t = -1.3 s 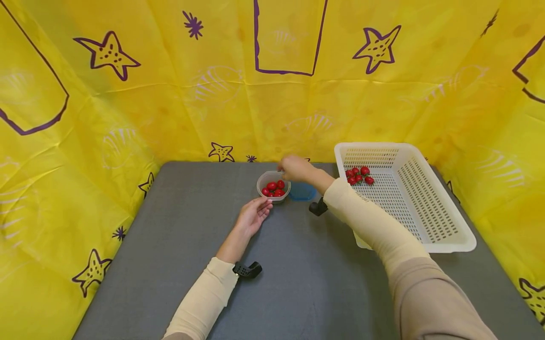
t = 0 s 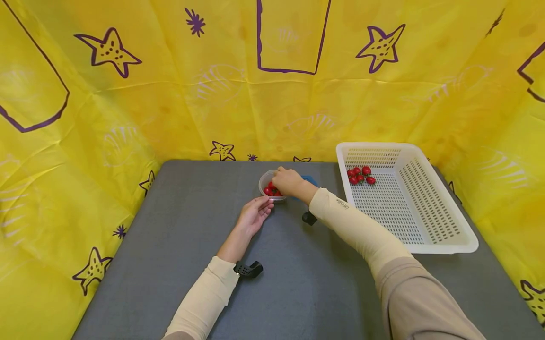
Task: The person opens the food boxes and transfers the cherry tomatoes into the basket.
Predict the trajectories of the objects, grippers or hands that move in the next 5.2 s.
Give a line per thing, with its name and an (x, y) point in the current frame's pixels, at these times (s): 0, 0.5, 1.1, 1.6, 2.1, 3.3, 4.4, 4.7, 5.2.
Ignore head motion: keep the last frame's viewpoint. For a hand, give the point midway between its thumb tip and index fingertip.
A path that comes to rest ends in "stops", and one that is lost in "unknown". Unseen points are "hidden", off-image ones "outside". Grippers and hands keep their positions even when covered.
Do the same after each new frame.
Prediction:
red cherry tomato: hidden hidden hidden (286, 171) (296, 159) (339, 140) (371, 147) (375, 154) (380, 170)
right hand: (275, 189) (275, 189) (278, 185) (283, 174) (291, 163) (337, 140) (370, 147) (375, 155) (379, 171)

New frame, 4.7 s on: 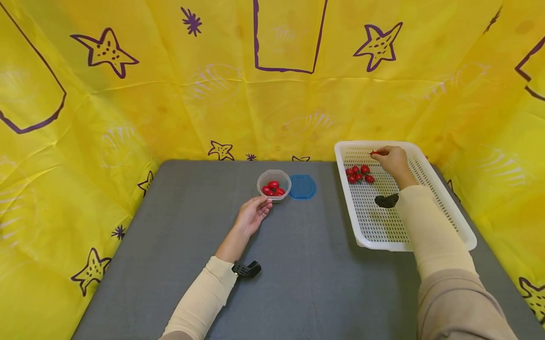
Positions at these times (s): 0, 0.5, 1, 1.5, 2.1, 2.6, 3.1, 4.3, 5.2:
red cherry tomato: (374, 153) (379, 169) (376, 174) stops
right hand: (374, 154) (377, 170) (376, 174) (379, 169) (352, 153) (324, 154) (302, 163) (270, 191) (271, 194)

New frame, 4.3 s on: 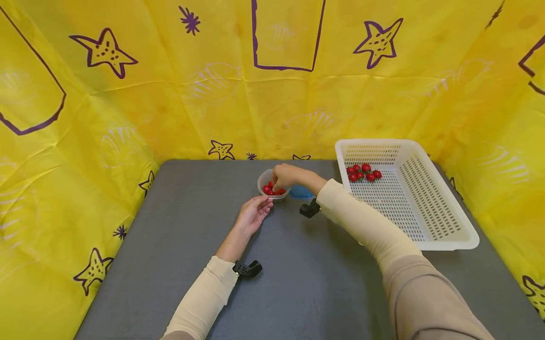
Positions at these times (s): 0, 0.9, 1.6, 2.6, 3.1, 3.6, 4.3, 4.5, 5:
red cherry tomato: hidden hidden hidden (272, 185) (284, 178) (294, 165) (320, 154) (332, 152) (357, 157)
right hand: (270, 190) (271, 193) (269, 195) (268, 188) (277, 177) (288, 164) (316, 152) (328, 150) (355, 154)

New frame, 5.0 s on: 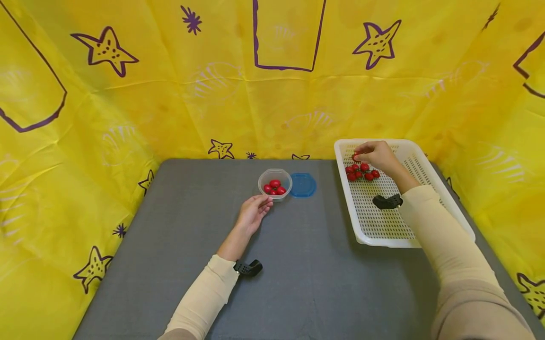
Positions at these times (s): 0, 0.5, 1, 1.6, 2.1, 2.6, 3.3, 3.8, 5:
red cherry tomato: (356, 157) (357, 177) (356, 187) stops
right hand: (354, 154) (355, 176) (353, 186) (356, 177) (341, 161) (319, 156) (288, 166) (277, 176) (270, 190)

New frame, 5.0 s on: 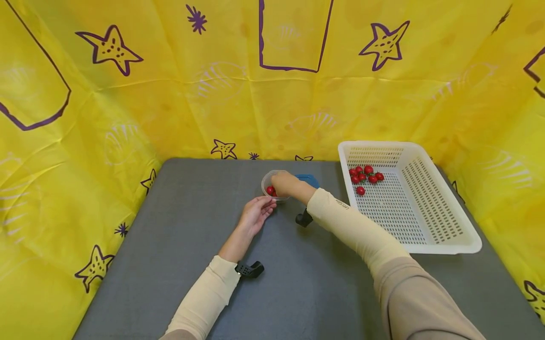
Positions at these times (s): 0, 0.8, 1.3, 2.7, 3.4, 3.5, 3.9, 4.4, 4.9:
larger red cherry tomato: hidden hidden hidden (297, 172) (329, 157) (335, 157) (358, 160) (385, 168) (393, 181)
right hand: (273, 191) (275, 191) (279, 190) (292, 173) (326, 155) (332, 155) (356, 157) (383, 165) (392, 178)

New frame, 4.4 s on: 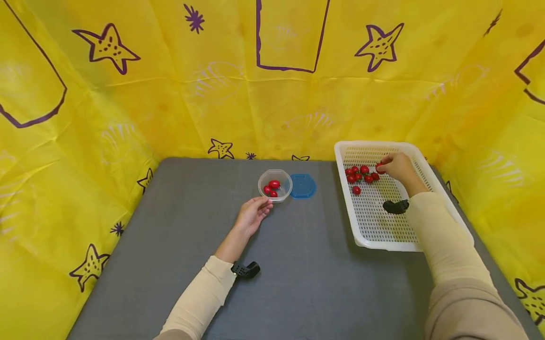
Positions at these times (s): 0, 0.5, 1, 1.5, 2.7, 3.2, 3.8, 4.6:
larger red cherry tomato: (381, 168) (388, 181) stops
right hand: (379, 165) (387, 178) (387, 176) (382, 159) (303, 150) (281, 163) (269, 180) (271, 186)

